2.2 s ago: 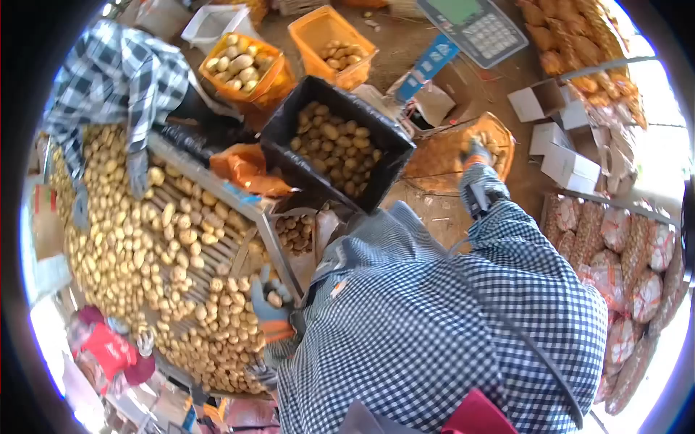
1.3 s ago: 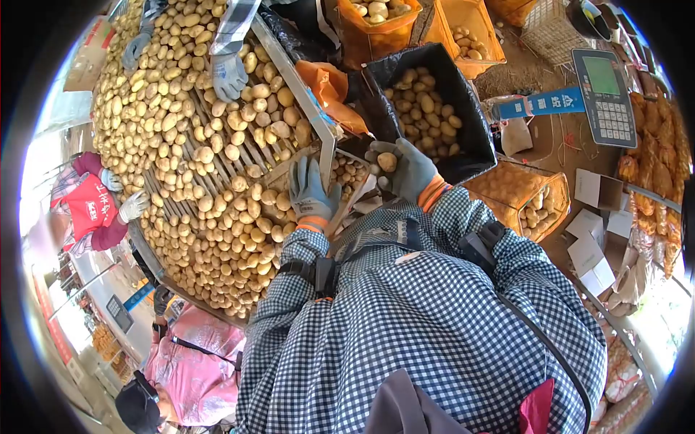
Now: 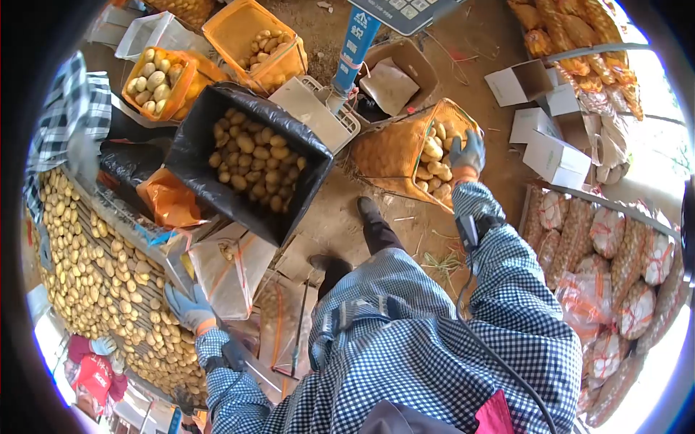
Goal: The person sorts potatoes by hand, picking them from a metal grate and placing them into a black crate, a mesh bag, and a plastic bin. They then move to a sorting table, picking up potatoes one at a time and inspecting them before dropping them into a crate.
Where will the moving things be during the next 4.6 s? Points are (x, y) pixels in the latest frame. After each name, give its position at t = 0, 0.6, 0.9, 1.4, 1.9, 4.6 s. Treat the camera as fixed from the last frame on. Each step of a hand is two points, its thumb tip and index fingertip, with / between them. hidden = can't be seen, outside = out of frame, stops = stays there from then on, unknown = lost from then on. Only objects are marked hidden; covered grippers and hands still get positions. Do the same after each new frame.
orange mesh bag of potatoes: (416, 155) (412, 164) (412, 156) (409, 155) (415, 147) (300, 233)
right hand: (456, 138)/(466, 131) (442, 124)/(449, 125) (442, 111)/(450, 112) (440, 114)/(448, 116) (448, 113)/(456, 109) (416, 144)/(411, 150)

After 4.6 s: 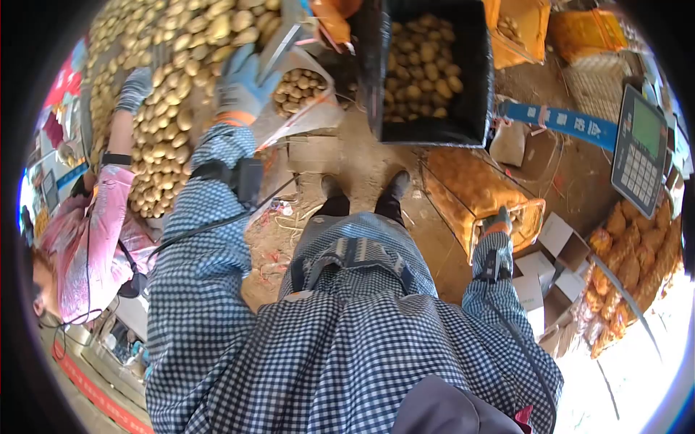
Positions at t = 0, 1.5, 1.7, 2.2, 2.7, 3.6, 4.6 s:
handful of potatoes: hidden hidden hidden hidden (158, 163) (155, 147) (141, 146)
left hand: (275, 73)/(255, 56) (272, 76)/(256, 60) (272, 77)/(256, 58) (190, 150)/(185, 130) (144, 151)/(159, 144) (147, 135)/(164, 109) (127, 132)/(147, 112)
right hand: (504, 205)/(495, 203) (435, 121)/(433, 126) (366, 67)/(371, 66) (220, 66)/(216, 56) (185, 61)/(198, 37) (174, 69)/(169, 63) (176, 68)/(194, 44)

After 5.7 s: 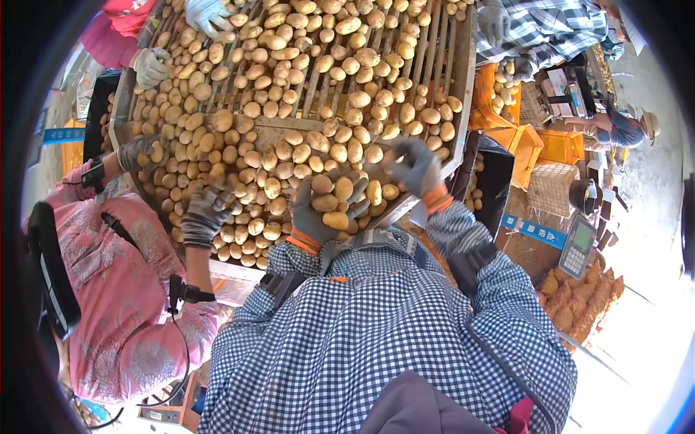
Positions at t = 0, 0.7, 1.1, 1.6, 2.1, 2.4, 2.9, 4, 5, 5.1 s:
handful of potatoes: (332, 200) (329, 198) (316, 207) (297, 243) (333, 290) (370, 269) (396, 216) hidden hidden hidden
left hand: (356, 208)/(337, 181) (355, 211)/(327, 173) (329, 207)/(322, 182) (283, 227)/(297, 213) (343, 288)/(326, 265) (343, 259)/(368, 244) (380, 208)/(392, 202) (327, 183)/(313, 157) (297, 75)/(283, 58) (290, 90)/(274, 82)
right hand: (389, 161)/(394, 145) (392, 138)/(397, 129) (367, 147)/(363, 137) (352, 205)/(345, 195) (382, 129)/(371, 120) (444, 163)/(429, 156) (475, 222)/(465, 218) (414, 146)/(424, 127) (419, 142)/(425, 126) (419, 142)/(425, 126)

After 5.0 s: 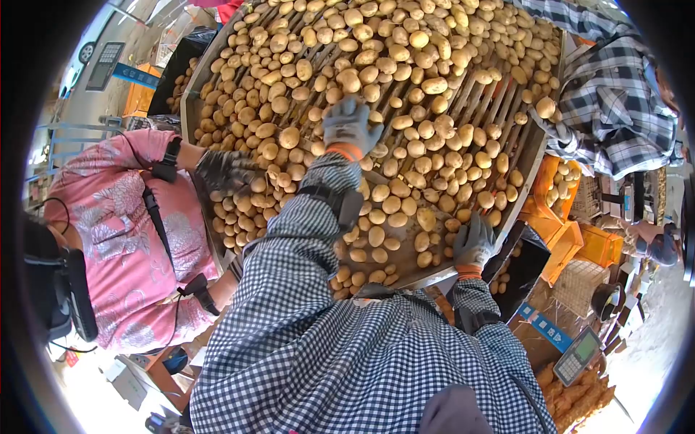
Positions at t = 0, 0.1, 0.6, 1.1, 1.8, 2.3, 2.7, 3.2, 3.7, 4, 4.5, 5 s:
pair of brown potatoes: hidden hidden hidden hidden (363, 279) (429, 277) hidden hidden hidden hidden hidden hidden
round brown potato: hidden hidden hidden hidden hidden (465, 268) (484, 308) hidden hidden hidden hidden hidden
handful of potatoes: hidden hidden hidden hidden hidden hidden hidden hidden hidden (404, 274) (459, 273) (451, 280)
left hand: (374, 126)/(365, 104) (363, 139)/(351, 125) (470, 144)/(463, 117) (414, 199)/(407, 174) (344, 261)/(371, 253) (446, 276)/(441, 252) (495, 319)/(508, 293) (449, 242)/(444, 220) (432, 263)/(426, 232) (403, 279)/(394, 245) (463, 285)/(458, 249) (457, 262)/(461, 265)
right hand: (465, 227)/(476, 212) (465, 227)/(476, 212) (467, 227)/(478, 213) (465, 229)/(478, 215) (461, 142)/(460, 121) (467, 270)/(448, 257) (495, 299)/(479, 279) (515, 285)/(516, 281) (481, 207)/(484, 188) (485, 202)/(483, 189) (466, 282)/(450, 266) (484, 290)/(480, 270)

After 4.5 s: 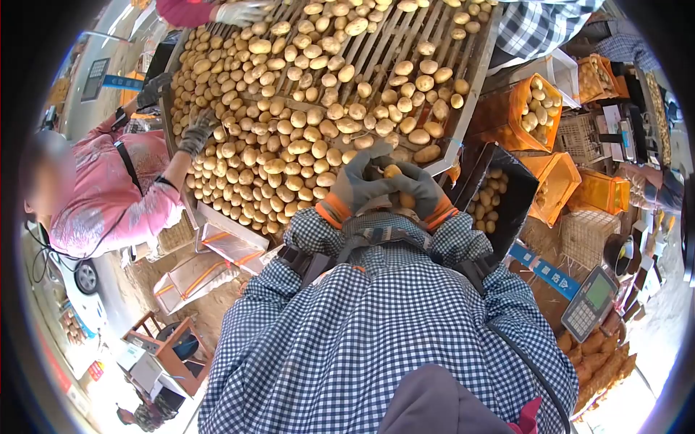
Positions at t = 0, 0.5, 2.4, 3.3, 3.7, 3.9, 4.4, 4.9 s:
handful of potatoes: (390, 174) (392, 191) (297, 206) (262, 203) (269, 234) (275, 237) (293, 217) (299, 218)
left hand: (393, 184)/(387, 151) (391, 167)/(404, 176) (283, 181)/(308, 181) (255, 191)/(272, 172) (254, 216)/(276, 206) (258, 219)/(284, 210) (273, 196)/(300, 186) (282, 197)/(305, 191)
right hand: (396, 180)/(384, 172) (422, 189)/(420, 172) (331, 81)/(335, 66) (287, 116)/(289, 100) (352, 91)/(351, 79) (343, 91)/(347, 86) (433, 161)/(438, 145) (412, 84)/(426, 62)

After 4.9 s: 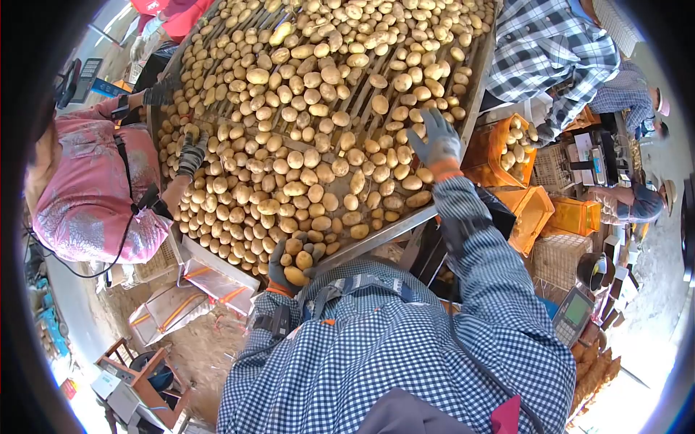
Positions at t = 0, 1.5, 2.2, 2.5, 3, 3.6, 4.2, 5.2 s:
handful of potatoes: (296, 261) (296, 261) (295, 262) (293, 262) (293, 263) (296, 262) (330, 257) (297, 273)
bunch of large pale potatoes: hidden hidden hidden hidden (424, 84) (439, 159) (497, 252) hidden
left hand: (279, 240)/(302, 235) (277, 241)/(300, 237) (277, 240)/(300, 236) (274, 241)/(296, 237) (272, 244)/(294, 237) (277, 239)/(300, 234) (320, 230)/(345, 235) (274, 251)/(300, 240)
right hand: (411, 133)/(426, 110) (370, 123)/(378, 112) (432, 145)/(435, 128) (408, 118)/(399, 108) (433, 98)/(419, 74) (456, 165)/(430, 147) (523, 253)/(506, 235) (380, 194)/(390, 166)

